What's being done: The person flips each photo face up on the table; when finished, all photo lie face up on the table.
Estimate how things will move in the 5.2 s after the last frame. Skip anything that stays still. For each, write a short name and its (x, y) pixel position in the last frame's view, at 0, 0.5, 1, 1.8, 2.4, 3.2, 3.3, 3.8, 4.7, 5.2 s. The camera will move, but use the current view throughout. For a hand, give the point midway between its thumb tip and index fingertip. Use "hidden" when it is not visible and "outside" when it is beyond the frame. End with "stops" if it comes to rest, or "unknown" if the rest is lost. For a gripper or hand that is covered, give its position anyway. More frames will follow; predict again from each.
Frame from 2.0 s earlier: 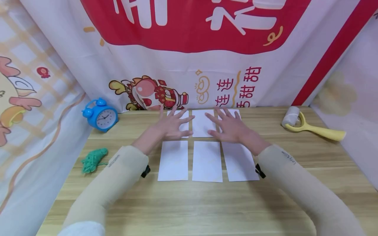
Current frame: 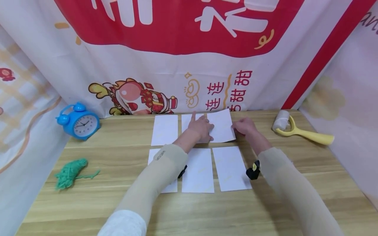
sunset road photo: (221, 127) (227, 123) (218, 118) (220, 114) (223, 119) (223, 125) stops
left hand: (210, 133) (213, 123) (213, 108) (207, 112) (205, 117) (210, 128) (211, 129) (215, 136) (185, 128) (181, 133)
right hand: (230, 126) (231, 117) (219, 119) (228, 106) (229, 115) (231, 124) (232, 124) (234, 127) (214, 125) (202, 126)

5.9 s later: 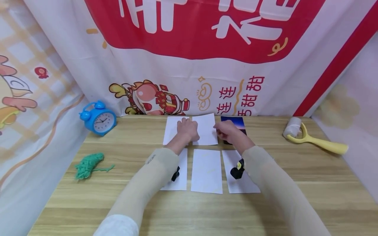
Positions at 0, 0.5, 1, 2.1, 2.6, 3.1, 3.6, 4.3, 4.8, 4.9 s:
pink sky silhouettes photo: (204, 130) (204, 129) (207, 118) (206, 117) (207, 116) (207, 119) (207, 127) (207, 130) stops
left hand: (192, 134) (192, 134) (197, 121) (202, 114) (196, 118) (190, 120) (188, 127) (195, 133) stops
right hand: (211, 127) (213, 130) (209, 117) (206, 120) (208, 118) (217, 118) (217, 129) stops

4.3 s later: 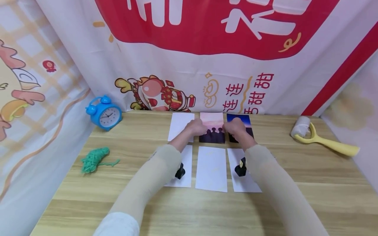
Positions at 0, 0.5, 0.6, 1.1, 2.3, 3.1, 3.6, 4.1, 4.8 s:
steak dish photo: (181, 127) (181, 127) (181, 127) (181, 127) (181, 127) (181, 126) (182, 123) (186, 119) (187, 114)
left hand: (200, 130) (204, 131) (203, 130) (182, 119) unknown
right hand: (222, 128) (222, 127) (222, 127) (205, 122) (188, 125) (190, 131) (188, 123) (186, 118) (184, 120)

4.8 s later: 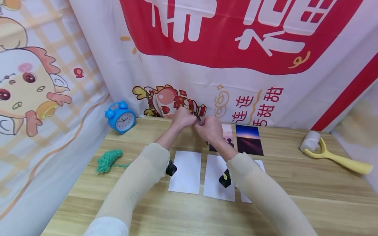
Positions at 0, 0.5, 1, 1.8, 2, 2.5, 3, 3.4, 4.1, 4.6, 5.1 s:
steak dish photo: (199, 123) (201, 124) (201, 123) (196, 129) (194, 130) (193, 134) stops
left hand: (189, 120) (190, 118) (186, 119) (177, 127) (177, 128) (180, 134) (184, 135) (183, 137) (197, 145) (226, 171) (243, 178)
right hand: (195, 128) (210, 117) (210, 126) (206, 130) (204, 131) (201, 134) (200, 135) (200, 134) (216, 129) (241, 157) (264, 169)

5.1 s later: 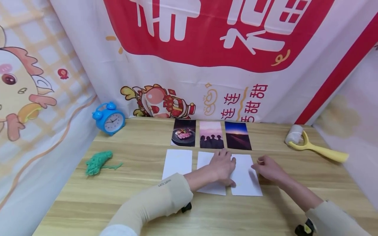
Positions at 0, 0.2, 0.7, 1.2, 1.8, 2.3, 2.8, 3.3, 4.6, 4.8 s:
ramen bowl photo: (245, 175) (245, 175) (245, 175) (247, 174) (247, 173) (250, 169) (244, 168) (251, 171) (246, 175) (246, 174)
left hand: (233, 172) (232, 176) (232, 177) (231, 177) (231, 178) (240, 155) (241, 156) (234, 159) (223, 169) (224, 168)
right hand: (252, 162) (253, 160) (251, 160) (252, 163) (253, 168) (253, 159) (241, 159) (239, 159) (253, 169) (254, 168)

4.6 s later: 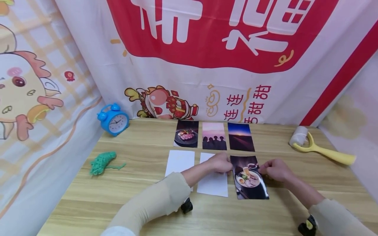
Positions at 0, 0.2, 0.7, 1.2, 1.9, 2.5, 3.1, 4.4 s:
family portrait photo: (213, 175) (213, 175) (213, 175) (213, 175) (213, 175) (213, 175) (213, 173) (219, 169)
left hand: (225, 170) (226, 170) (225, 167) (216, 159) (203, 177) (203, 177) (202, 177) (216, 152)
right hand: (256, 170) (257, 170) (257, 166) (227, 153) (217, 161) (223, 162) (223, 167) (219, 163)

